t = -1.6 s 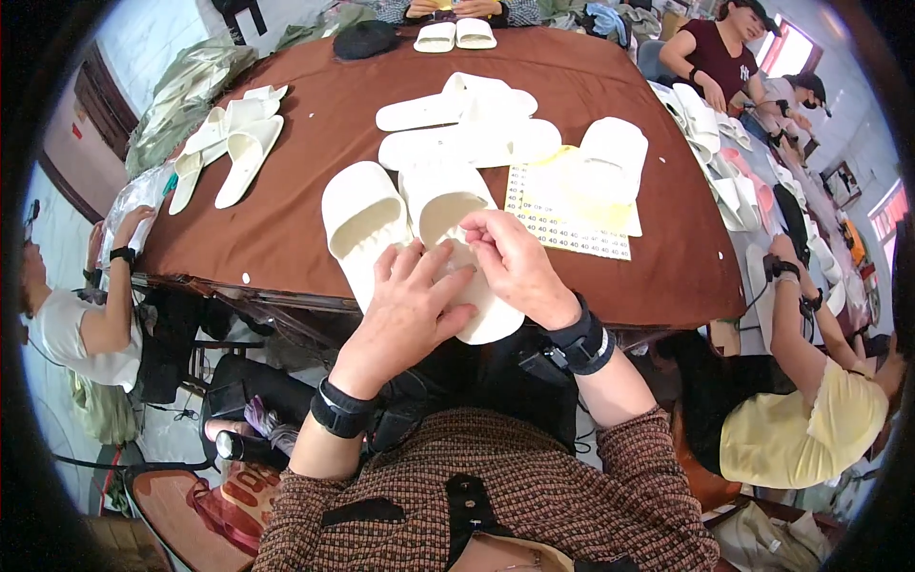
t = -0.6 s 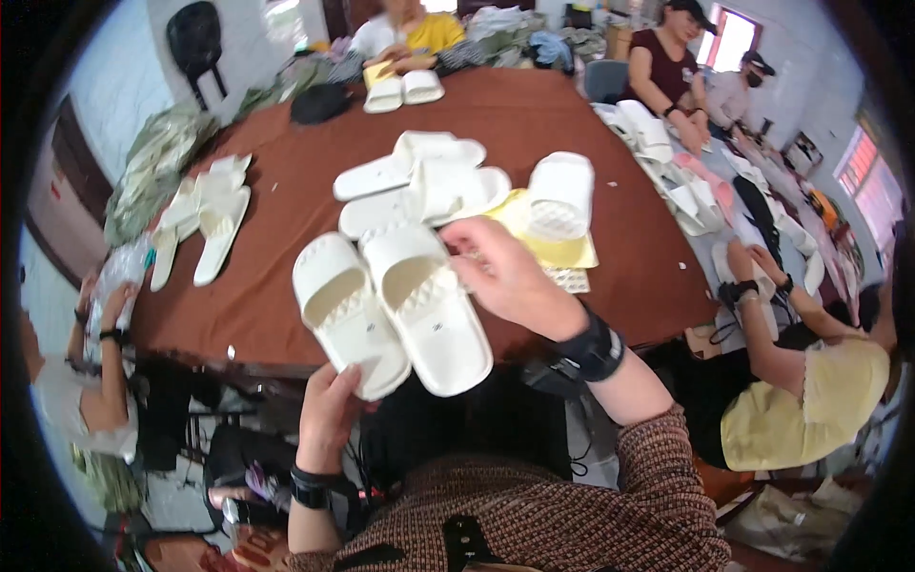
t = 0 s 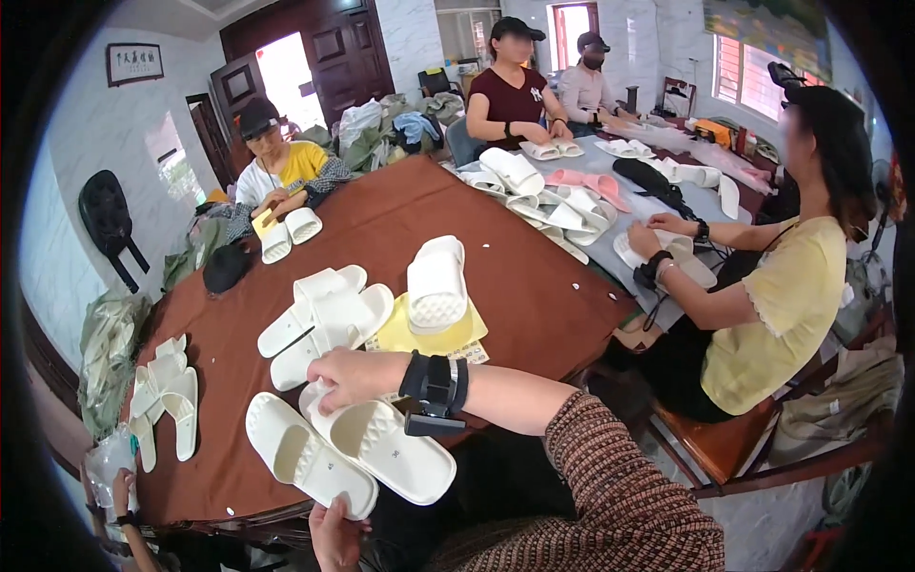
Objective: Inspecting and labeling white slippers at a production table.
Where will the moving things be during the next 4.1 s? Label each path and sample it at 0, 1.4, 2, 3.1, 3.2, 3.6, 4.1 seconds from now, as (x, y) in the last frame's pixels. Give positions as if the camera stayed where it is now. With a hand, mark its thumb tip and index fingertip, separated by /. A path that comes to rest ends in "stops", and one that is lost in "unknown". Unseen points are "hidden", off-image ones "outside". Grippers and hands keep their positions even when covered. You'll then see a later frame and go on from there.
white slide slipper: (309, 455) (247, 451) (271, 436) (408, 264) (430, 221) (493, 222) (496, 230)
white slide slipper: (379, 440) (364, 412) (356, 455) (475, 309) (486, 270) (517, 226) (512, 234)
left hand: (332, 496)/(337, 486) (326, 497)/(320, 485) (356, 491)/(347, 485) (356, 474)/(344, 455) (336, 478)/(322, 460) (272, 461)/(258, 448) (201, 428)/(183, 422)
right hand: (323, 410)/(316, 380) (414, 372)/(417, 389) (401, 454)/(377, 452) (504, 323)/(489, 314) (518, 276)/(510, 274) (538, 236)/(530, 237) (457, 286)/(443, 292)

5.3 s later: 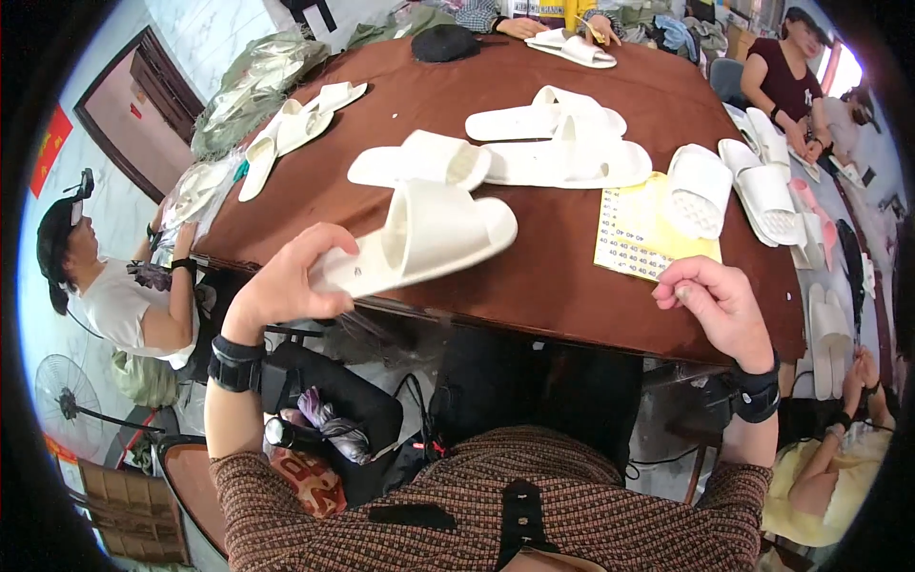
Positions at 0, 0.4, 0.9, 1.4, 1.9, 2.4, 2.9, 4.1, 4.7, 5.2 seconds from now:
white slide slipper: (417, 240) (477, 256) (465, 247) (478, 247) (493, 235) (428, 169) (515, 243) (534, 272) (536, 268) (538, 266)
white slide slipper: (422, 163) (422, 163) (465, 173) (478, 177) (486, 176) (440, 208) (461, 219) (456, 244) stops
round size 42 sticker: (357, 272) (421, 276) hidden hidden hidden hidden (535, 290) (557, 297) stops
left hand: (342, 302)/(350, 252) (393, 299)/(415, 253) (434, 230)/(438, 153) (457, 200)/(469, 179) (460, 189)/(468, 185) (416, 175)/(427, 174) (451, 195)/(447, 175) (453, 315)/(444, 290) (535, 350)/(518, 294) (531, 348)/(521, 294)
right hand: (678, 285)/(663, 281) (646, 317)/(633, 312) (642, 321)/(629, 313) (644, 297)/(628, 293) (642, 303)/(628, 297) (651, 304)/(638, 297) (653, 308)/(641, 301) (571, 314)/(577, 269) (567, 302)/(558, 279) (571, 302)/(556, 282)

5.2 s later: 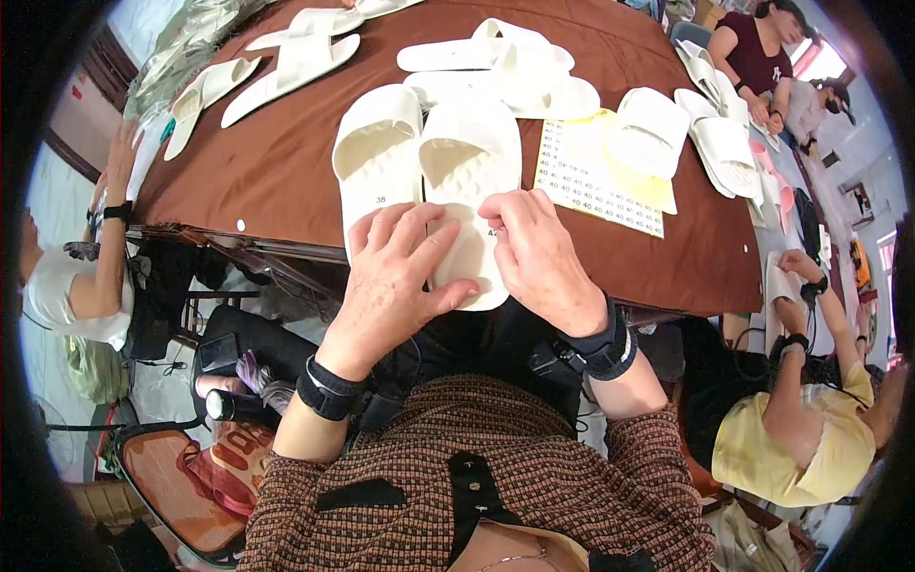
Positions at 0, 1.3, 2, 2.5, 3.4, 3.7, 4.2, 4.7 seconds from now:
round size 42 sticker: (493, 232) (499, 245) (507, 254) (530, 248) (603, 267) stops
right hand: (508, 237)/(490, 214) (530, 263)/(504, 243) (516, 265)/(513, 248) (538, 252)/(541, 238) (621, 285)/(618, 276) (636, 278)/(631, 268) (593, 169)/(586, 156) (589, 174)/(569, 159)

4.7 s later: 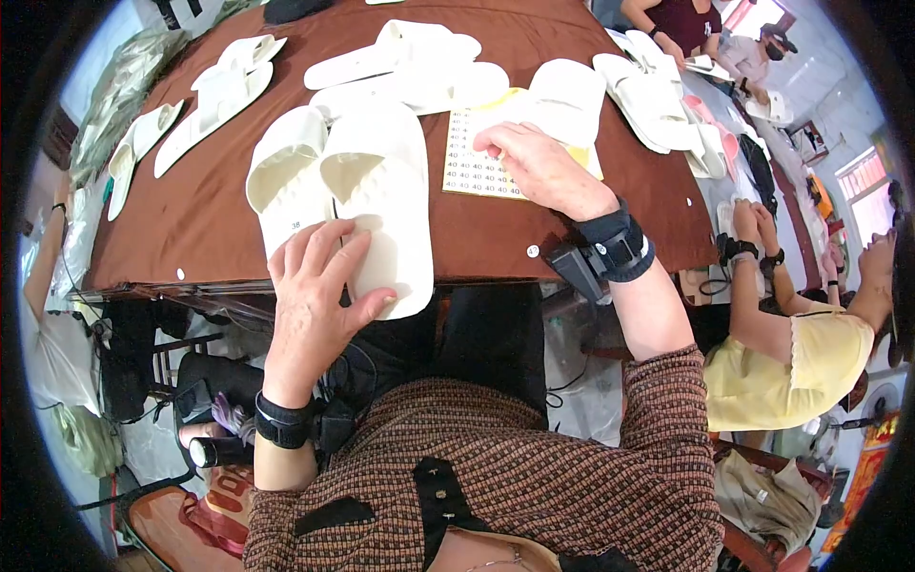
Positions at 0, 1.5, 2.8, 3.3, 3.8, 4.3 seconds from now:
right hand: (506, 157)/(483, 146) (504, 157)/(484, 147) (505, 160)/(489, 147) (506, 159)/(490, 142) (501, 150)/(492, 141) (514, 130)/(514, 122)

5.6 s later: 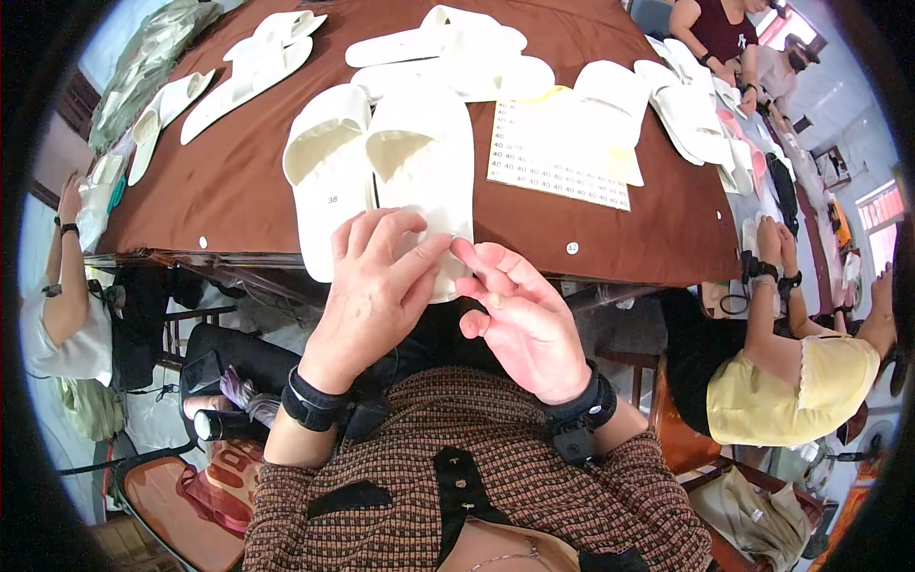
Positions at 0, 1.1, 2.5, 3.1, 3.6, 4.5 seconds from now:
white slide slipper: (423, 189) (420, 183) (421, 182) (424, 183) (425, 189) (485, 186)
white slide slipper: (329, 179) (329, 179) (329, 179) (329, 179) (340, 175) (367, 162)
round size 40 sticker: (453, 237) hidden hidden hidden (454, 236) (513, 252)
left hand: (425, 269)/(438, 240) (425, 283)/(437, 245) (440, 296)/(451, 238) (446, 302)/(446, 234) (320, 245)/(312, 235) (315, 260)/(338, 249)
right hand: (494, 299)/(480, 248) (474, 295)/(456, 258) (474, 290)/(477, 273) (467, 281)/(469, 266) (472, 288)/(470, 275) (519, 294)/(495, 287)

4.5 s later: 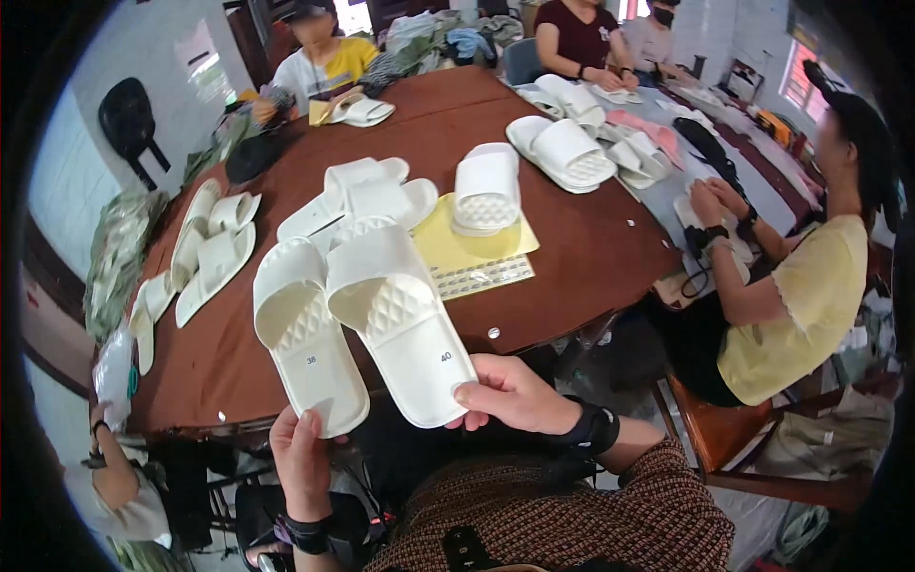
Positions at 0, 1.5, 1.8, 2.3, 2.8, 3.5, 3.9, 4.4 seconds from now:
white slide slipper: (216, 270) (221, 267) (220, 269) (224, 277) (177, 269) (288, 373) (308, 379) (311, 374)
white slide slipper: (232, 214) (232, 214) (232, 214) (224, 229) (231, 233) (296, 305) (283, 310) (283, 310)
left hand: (304, 410)/(319, 398) (204, 273)/(208, 281) (207, 260)/(210, 269) (210, 277)/(207, 287) (147, 281)/(156, 271) (242, 387)/(248, 376) (282, 397)/(288, 384) (268, 354)/(264, 326)
right hand: (456, 388)/(440, 389) (565, 239)/(555, 239) (563, 245)/(552, 245) (558, 247)/(550, 247) (558, 241)/(548, 241) (556, 238)/(545, 237) stops

